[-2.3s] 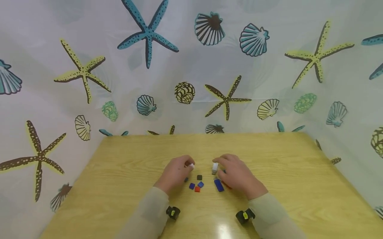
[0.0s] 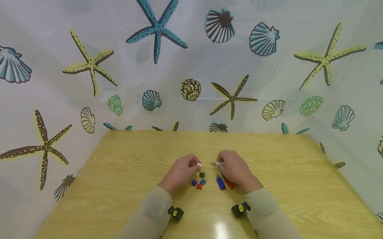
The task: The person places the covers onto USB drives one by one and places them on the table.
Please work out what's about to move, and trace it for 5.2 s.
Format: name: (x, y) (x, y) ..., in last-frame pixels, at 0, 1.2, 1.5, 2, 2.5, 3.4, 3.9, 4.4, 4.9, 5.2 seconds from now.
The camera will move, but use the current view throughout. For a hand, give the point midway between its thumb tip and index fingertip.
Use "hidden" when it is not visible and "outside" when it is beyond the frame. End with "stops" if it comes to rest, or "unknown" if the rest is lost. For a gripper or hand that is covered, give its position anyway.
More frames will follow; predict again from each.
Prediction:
white USB cap: (199, 165) (202, 164) (203, 165) (204, 165) (204, 164) (214, 166) (215, 167) stops
white USB drive: (219, 163) (211, 165) (210, 165) (210, 166) (210, 164) (219, 165) stops
left hand: (201, 163) (203, 163) (205, 164) (206, 164) (206, 164) (204, 163) (203, 163) (204, 164) (204, 169) (205, 173)
right hand: (217, 162) (209, 164) (208, 164) (208, 164) (208, 163) (219, 163) stops

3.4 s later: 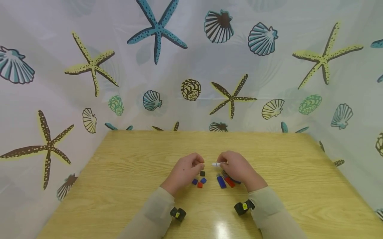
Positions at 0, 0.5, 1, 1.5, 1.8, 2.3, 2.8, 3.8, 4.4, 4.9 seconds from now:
black USB cap: (203, 173) (203, 173) (203, 173) (203, 173) (203, 174) (199, 176) (201, 172) (200, 166) stops
left hand: (204, 162) (203, 161) (204, 163) (205, 168) (205, 171) (201, 175) (203, 171) (203, 164) stops
right hand: (219, 161) (220, 161) (220, 159) (221, 159) (220, 159) (221, 158) (222, 158) (235, 165) (239, 169) (239, 171)

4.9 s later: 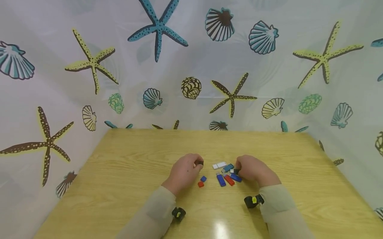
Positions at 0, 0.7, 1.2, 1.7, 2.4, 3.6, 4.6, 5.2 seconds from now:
black USB cap: (200, 163) (200, 163) (202, 164) (205, 165) (208, 166) (216, 167) (212, 171) (212, 171)
black USB drive: (236, 171) (230, 164) (219, 165) (215, 166) (214, 166) (221, 166) stops
left hand: (204, 162) (204, 162) (205, 162) (208, 164) (210, 165) (206, 161) (205, 172) (207, 180)
right hand: (239, 170) (232, 165) (221, 165) (217, 166) (214, 166) (222, 165) (224, 159) (225, 159)

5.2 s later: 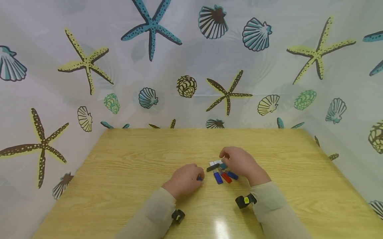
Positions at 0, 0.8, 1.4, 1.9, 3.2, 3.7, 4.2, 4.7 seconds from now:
blue USB cap: (200, 178) (202, 179) (203, 170) (204, 167) stops
blue USB drive: (232, 175) (232, 175) (232, 175) (232, 175) (230, 173) (227, 166) (219, 162) (213, 165)
left hand: (203, 178) (203, 177) (206, 169) (205, 166) stops
right hand: (221, 157) (221, 157) (224, 158) (228, 165) (233, 171) (230, 165) (220, 162) (214, 164)

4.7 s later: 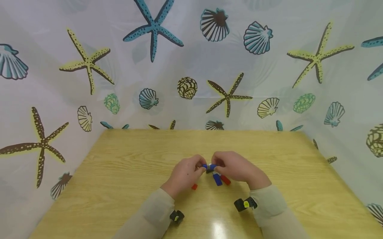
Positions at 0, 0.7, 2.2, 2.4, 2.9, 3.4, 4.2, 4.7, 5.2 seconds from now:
black USB cap: (208, 171) (208, 171) (208, 171) (207, 165) (207, 160) stops
blue USB cap: (205, 166) (206, 167) (212, 168) (213, 166) (206, 172) stops
dark blue USB cap: hidden hidden hidden hidden hidden (188, 179) (189, 177) (190, 177) (193, 169)
left hand: (206, 165) (208, 166) (206, 164) (206, 164) (205, 163) (198, 163) (190, 175) (190, 176) (195, 169)
right hand: (214, 165) (212, 166) (219, 165) (218, 164) (218, 159) (218, 159) (218, 160) (217, 163) (218, 167)

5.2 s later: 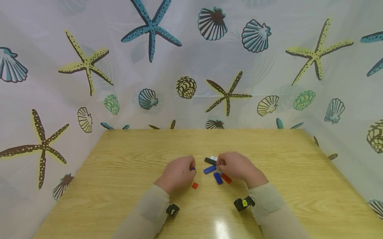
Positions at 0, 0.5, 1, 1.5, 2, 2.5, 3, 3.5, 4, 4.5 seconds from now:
dark blue USB cap: (193, 169) (194, 165) (195, 166) (196, 166) (199, 167) (201, 165) (201, 164) (202, 161) (206, 158) (208, 168)
dark blue USB drive: (218, 179) (218, 179) (217, 181) (217, 182) (211, 173) (208, 168) (206, 166) (206, 162) (212, 160) (213, 168)
left hand: (195, 168) (197, 165) (198, 166) (199, 166) (202, 166) (204, 164) (204, 164) (205, 162) (202, 159) (201, 161)
right hand: (218, 166) (218, 173) (217, 177) (218, 178) (213, 172) (209, 167) (208, 164) (207, 161) (212, 157) (215, 165)

